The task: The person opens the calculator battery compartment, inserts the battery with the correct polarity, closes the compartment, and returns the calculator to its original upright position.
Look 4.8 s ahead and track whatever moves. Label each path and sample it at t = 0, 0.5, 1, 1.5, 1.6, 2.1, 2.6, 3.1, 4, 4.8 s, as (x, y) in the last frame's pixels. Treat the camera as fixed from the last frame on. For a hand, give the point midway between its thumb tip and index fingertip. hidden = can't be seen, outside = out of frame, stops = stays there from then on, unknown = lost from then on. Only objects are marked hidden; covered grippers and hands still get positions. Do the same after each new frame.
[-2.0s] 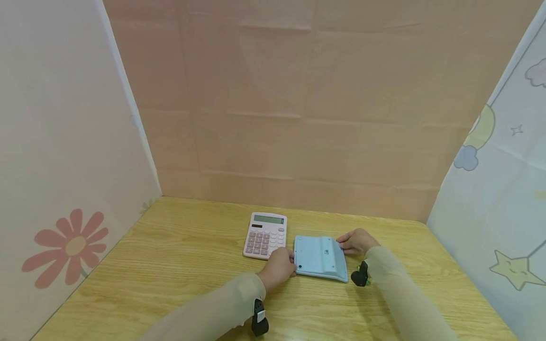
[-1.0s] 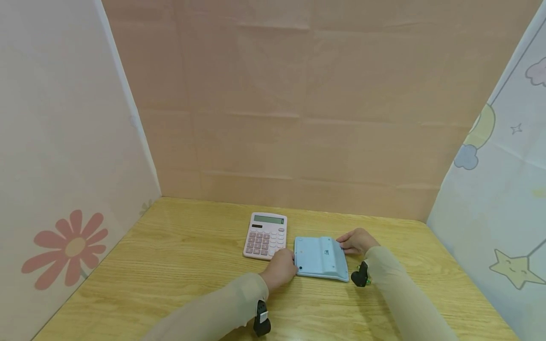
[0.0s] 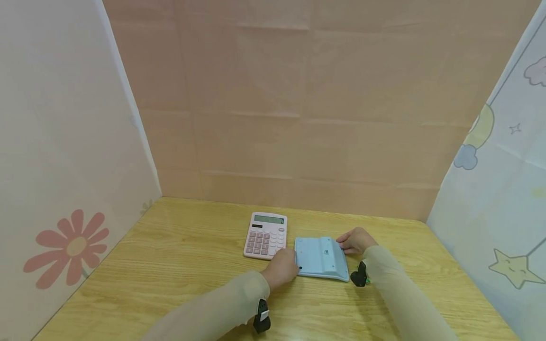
right hand: (345, 248) (346, 248) (346, 249) (346, 248) (345, 248) (345, 246) (338, 242) (335, 249) stops

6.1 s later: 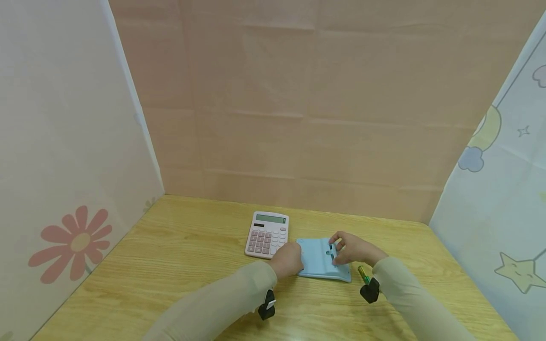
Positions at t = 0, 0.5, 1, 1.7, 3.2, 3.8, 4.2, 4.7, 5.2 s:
small light blue battery cover: (334, 251) (337, 250) (338, 249) (338, 245) (360, 247) stops
right hand: (337, 257) (336, 257) (336, 256) (343, 248) (364, 252) stops

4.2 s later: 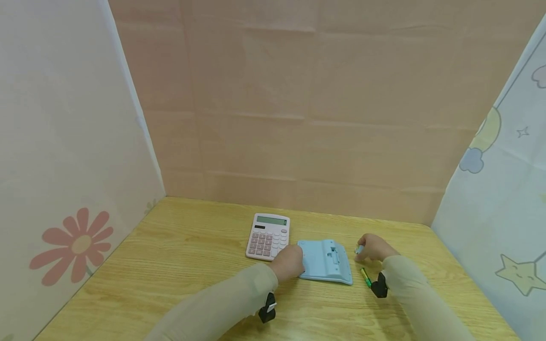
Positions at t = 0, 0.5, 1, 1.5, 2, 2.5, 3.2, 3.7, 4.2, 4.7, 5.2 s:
green and gold battery: (366, 278) (366, 278) (366, 278) (366, 278) (366, 278) (366, 278) (367, 279) (366, 278) (362, 269) (353, 256) (342, 251)
right hand: (364, 256) (364, 256) (363, 254) (363, 253) (366, 248) (373, 254) (373, 276) (370, 280) (369, 271) (357, 256) (346, 250)

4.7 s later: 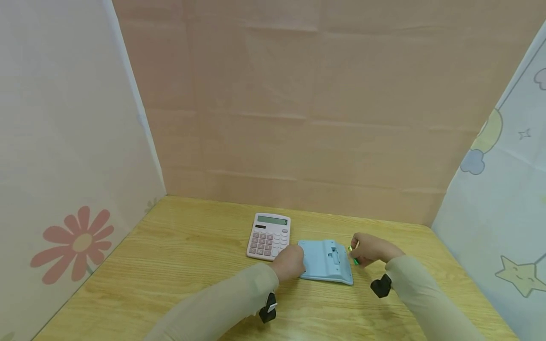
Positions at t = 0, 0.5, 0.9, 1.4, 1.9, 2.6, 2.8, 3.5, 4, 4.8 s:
green and gold battery: (353, 257) (342, 251) (337, 253) stops
right hand: (358, 257) (346, 251) (341, 251) (340, 252) (340, 254) (339, 253) (340, 251) (342, 254) stops

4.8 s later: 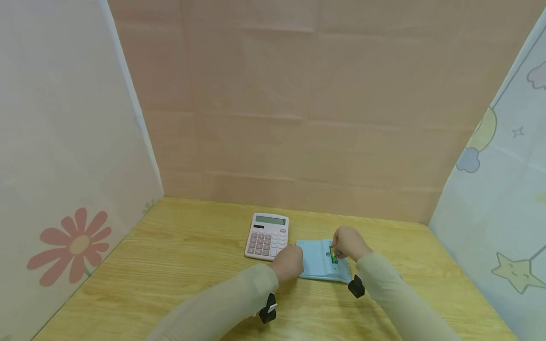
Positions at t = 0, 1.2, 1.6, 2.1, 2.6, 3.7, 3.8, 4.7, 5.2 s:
right hand: (340, 254) (341, 254) (340, 253) (340, 253) (342, 254) (352, 239) (358, 238) (364, 249) (363, 253)

